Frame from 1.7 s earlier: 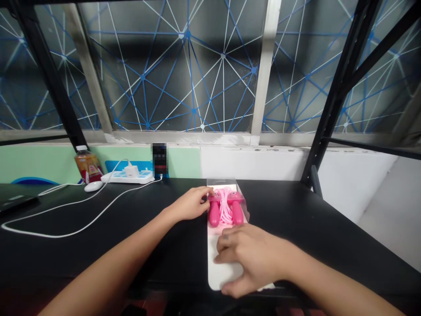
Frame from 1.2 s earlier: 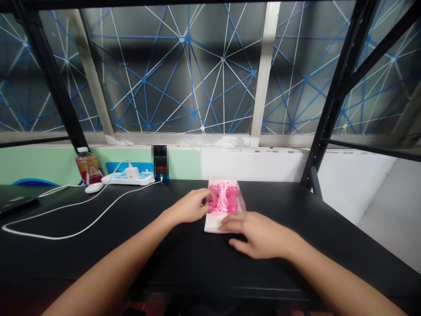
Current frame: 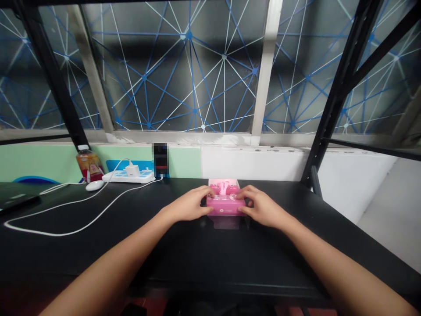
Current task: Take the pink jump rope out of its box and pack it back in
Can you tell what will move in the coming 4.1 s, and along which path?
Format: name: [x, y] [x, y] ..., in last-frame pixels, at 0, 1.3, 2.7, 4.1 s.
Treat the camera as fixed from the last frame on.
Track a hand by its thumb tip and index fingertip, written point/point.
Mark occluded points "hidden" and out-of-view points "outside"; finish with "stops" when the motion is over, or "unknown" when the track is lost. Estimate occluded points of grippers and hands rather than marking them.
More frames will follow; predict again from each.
pink jump rope: [224, 190] [223, 190] [224, 199] [229, 223]
pink and white cardboard insert: [225, 200] [223, 199] [226, 210] [232, 246]
left hand: [212, 209]/[217, 198] [211, 207]/[217, 198] [215, 204]/[217, 203] [219, 212]/[216, 207]
right hand: [241, 208]/[236, 201] [238, 216]/[236, 211] [238, 240]/[226, 205] [238, 210]/[237, 207]

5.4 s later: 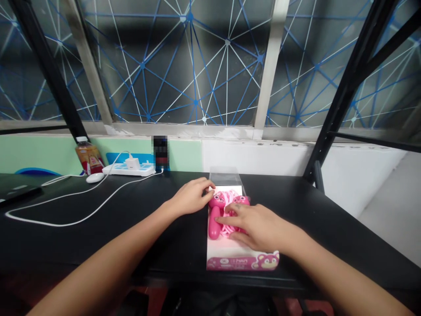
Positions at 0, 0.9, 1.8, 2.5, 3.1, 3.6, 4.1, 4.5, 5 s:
pink jump rope: [227, 215] [220, 203] [219, 225] [225, 216] [224, 197] [223, 193] [221, 193] stops
pink and white cardboard insert: [233, 238] [226, 221] [220, 238] [226, 229] [225, 204] [223, 201] [221, 200] stops
clear plastic box: [227, 188] [222, 192] [224, 207] [228, 202] [226, 191] [224, 196] [222, 198] [224, 193] [219, 196]
left hand: [213, 191]/[215, 190] [204, 195]/[209, 194] [212, 212]/[217, 204] [214, 204]/[220, 201] [213, 199]/[219, 197] [215, 206]/[218, 198] [210, 203]/[213, 198] [212, 201]/[216, 194] [210, 206]/[214, 196]
right hand: [233, 235]/[217, 221] [226, 217]/[214, 210] [226, 267]/[216, 252] [231, 258]/[220, 236] [236, 223]/[227, 214] [234, 207]/[232, 195] [237, 204]/[234, 198] [236, 203]/[236, 195] [233, 218]/[227, 208]

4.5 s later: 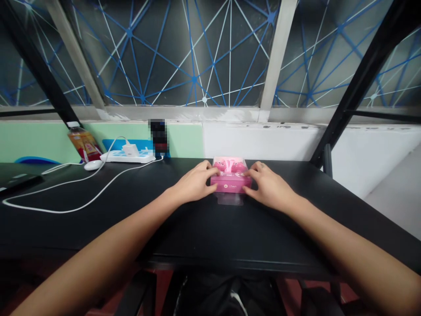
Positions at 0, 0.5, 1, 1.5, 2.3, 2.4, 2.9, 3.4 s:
left hand: [216, 185]/[221, 177] [214, 191]/[219, 179] [216, 192]/[220, 181] [214, 189]/[217, 181] [212, 188]/[216, 181] [213, 188]/[217, 181] [213, 189]/[217, 182] [181, 164]/[183, 162]
right hand: [246, 187]/[244, 178] [243, 203]/[235, 193] [240, 204]/[238, 196] [240, 207]/[238, 199] [241, 202]/[239, 198] [240, 202]/[239, 199] [241, 192]/[240, 191] [242, 190]/[236, 189]

